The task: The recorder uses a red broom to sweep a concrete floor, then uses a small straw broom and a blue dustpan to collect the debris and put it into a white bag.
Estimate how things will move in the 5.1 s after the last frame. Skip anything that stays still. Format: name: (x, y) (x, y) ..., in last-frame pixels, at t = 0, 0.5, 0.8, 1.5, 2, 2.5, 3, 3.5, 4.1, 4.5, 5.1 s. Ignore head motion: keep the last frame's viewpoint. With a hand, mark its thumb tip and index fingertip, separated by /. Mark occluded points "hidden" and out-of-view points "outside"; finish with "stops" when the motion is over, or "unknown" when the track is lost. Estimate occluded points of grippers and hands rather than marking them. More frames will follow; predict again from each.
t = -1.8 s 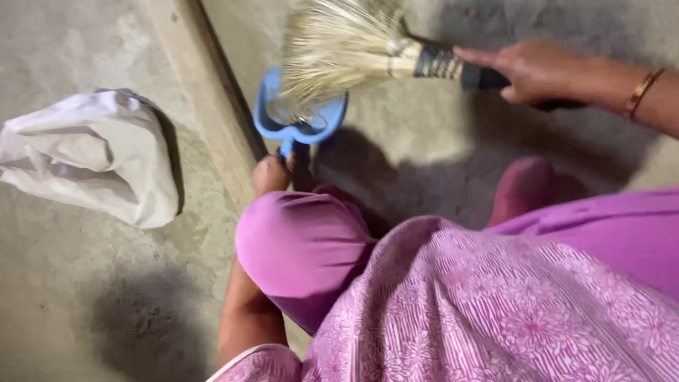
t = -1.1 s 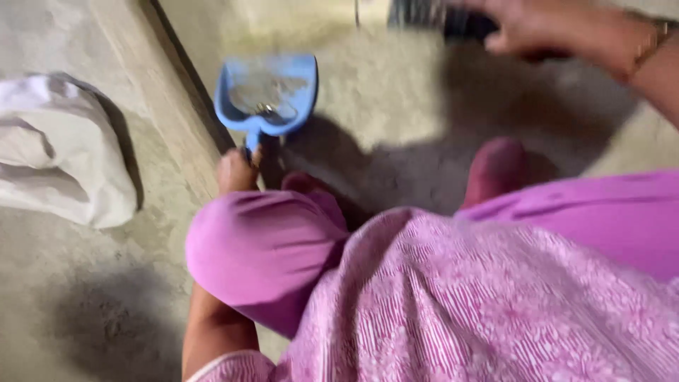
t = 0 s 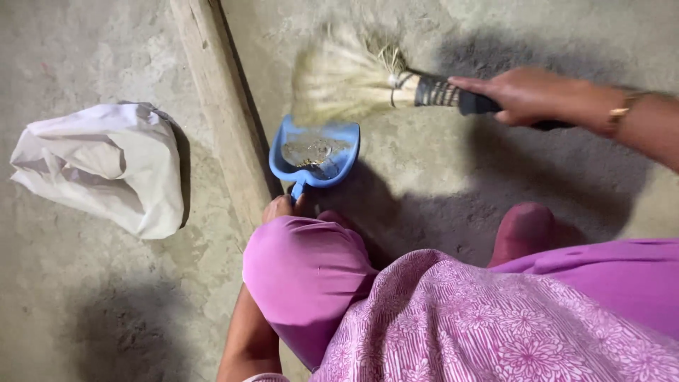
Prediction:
small straw broom: (408, 89) (374, 92) (353, 94) (411, 184) (423, 258) (440, 236) (381, 152) (427, 241) (565, 114) (551, 149) (396, 32)
blue dustpan: (313, 155) (315, 147) (329, 155) (344, 198) (346, 231) (349, 224) (348, 223) (347, 235) (344, 244) (268, 329) outside
left hand: (303, 196)/(291, 205) (312, 194)/(300, 207) (334, 199)/(324, 212) (358, 242)/(343, 247) (357, 269)/(343, 269) (356, 272)/(343, 276) (360, 276)/(347, 284) (354, 285)/(343, 291) (379, 337)/(362, 336) outside outside

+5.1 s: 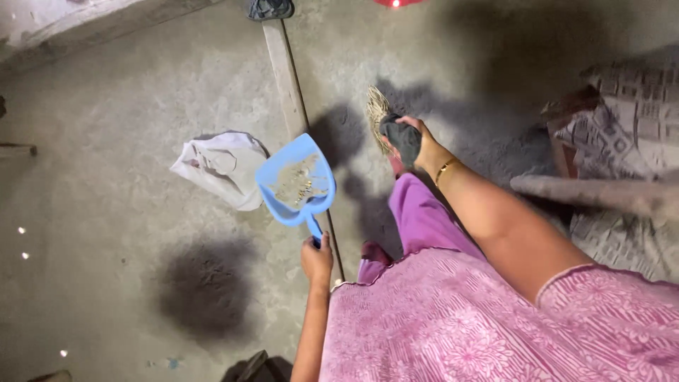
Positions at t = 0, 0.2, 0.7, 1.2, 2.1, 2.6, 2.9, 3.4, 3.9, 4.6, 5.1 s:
small straw broom: (390, 127) (391, 107) (342, 61) stops
blue dustpan: (297, 184) (297, 179) (286, 144) (241, 66) (189, 87) (215, 88) (227, 111) (280, 124) (282, 130) (260, 130) (156, 97)
white printed bag: (221, 168) (221, 168) (221, 168) (221, 168) (221, 168) (225, 170) (207, 161) (212, 163) (237, 175) (219, 160) (118, 110)
left hand: (325, 234)/(320, 244) (331, 214)/(328, 226) (314, 151)/(318, 166) (242, 127)/(248, 125) (187, 145)/(199, 144) (203, 151)/(212, 154) (187, 183)/(196, 182) (208, 173)/(223, 175) (250, 169)/(251, 175) (202, 135)/(202, 136) (55, 69)/(52, 70)
right hand: (398, 119)/(386, 130) (395, 79)/(380, 88) (313, 88)/(312, 95) (232, 82)/(234, 88) (158, 65)/(164, 72) (187, 80)/(192, 85) (190, 84)/(197, 87) (209, 101)/(222, 90) (220, 107)/(229, 98) (227, 116)/(231, 115) (86, 54)/(93, 52)

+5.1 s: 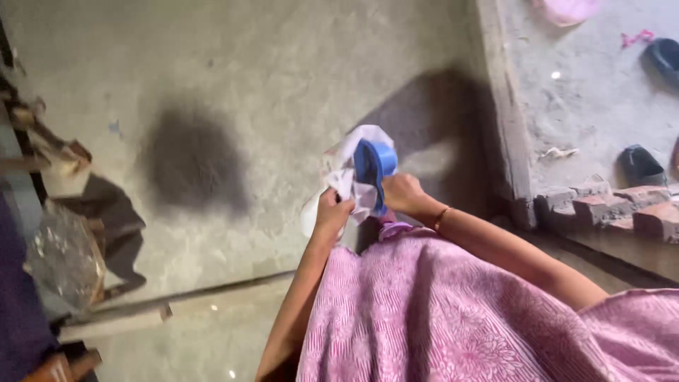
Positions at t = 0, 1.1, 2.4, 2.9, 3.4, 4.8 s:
blue dustpan: (373, 170) outside outside outside hidden hidden
white printed bag: (342, 180) outside outside outside hidden hidden
left hand: (353, 204)/(355, 191) outside outside (610, 24)/(608, 48) (441, 197)/(441, 214) outside
right hand: (384, 196)/(389, 195) outside outside (609, 11)/(596, 12) (412, 184)/(409, 179) outside

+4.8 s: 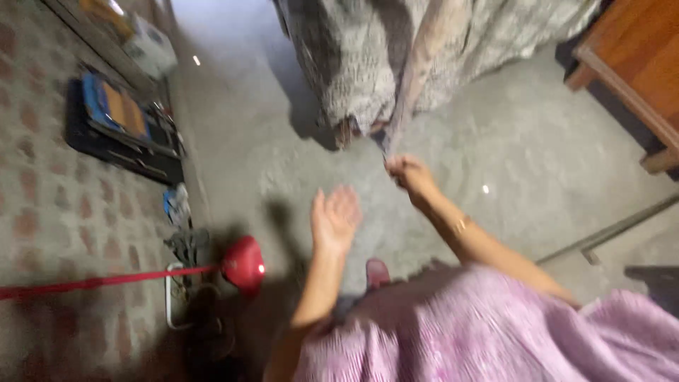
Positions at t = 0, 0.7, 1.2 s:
left hand: (319, 197)/(341, 190) (312, 67)/(329, 68) (285, 26)/(304, 29)
right hand: (390, 171)/(396, 175) (368, 18)/(372, 20) outside

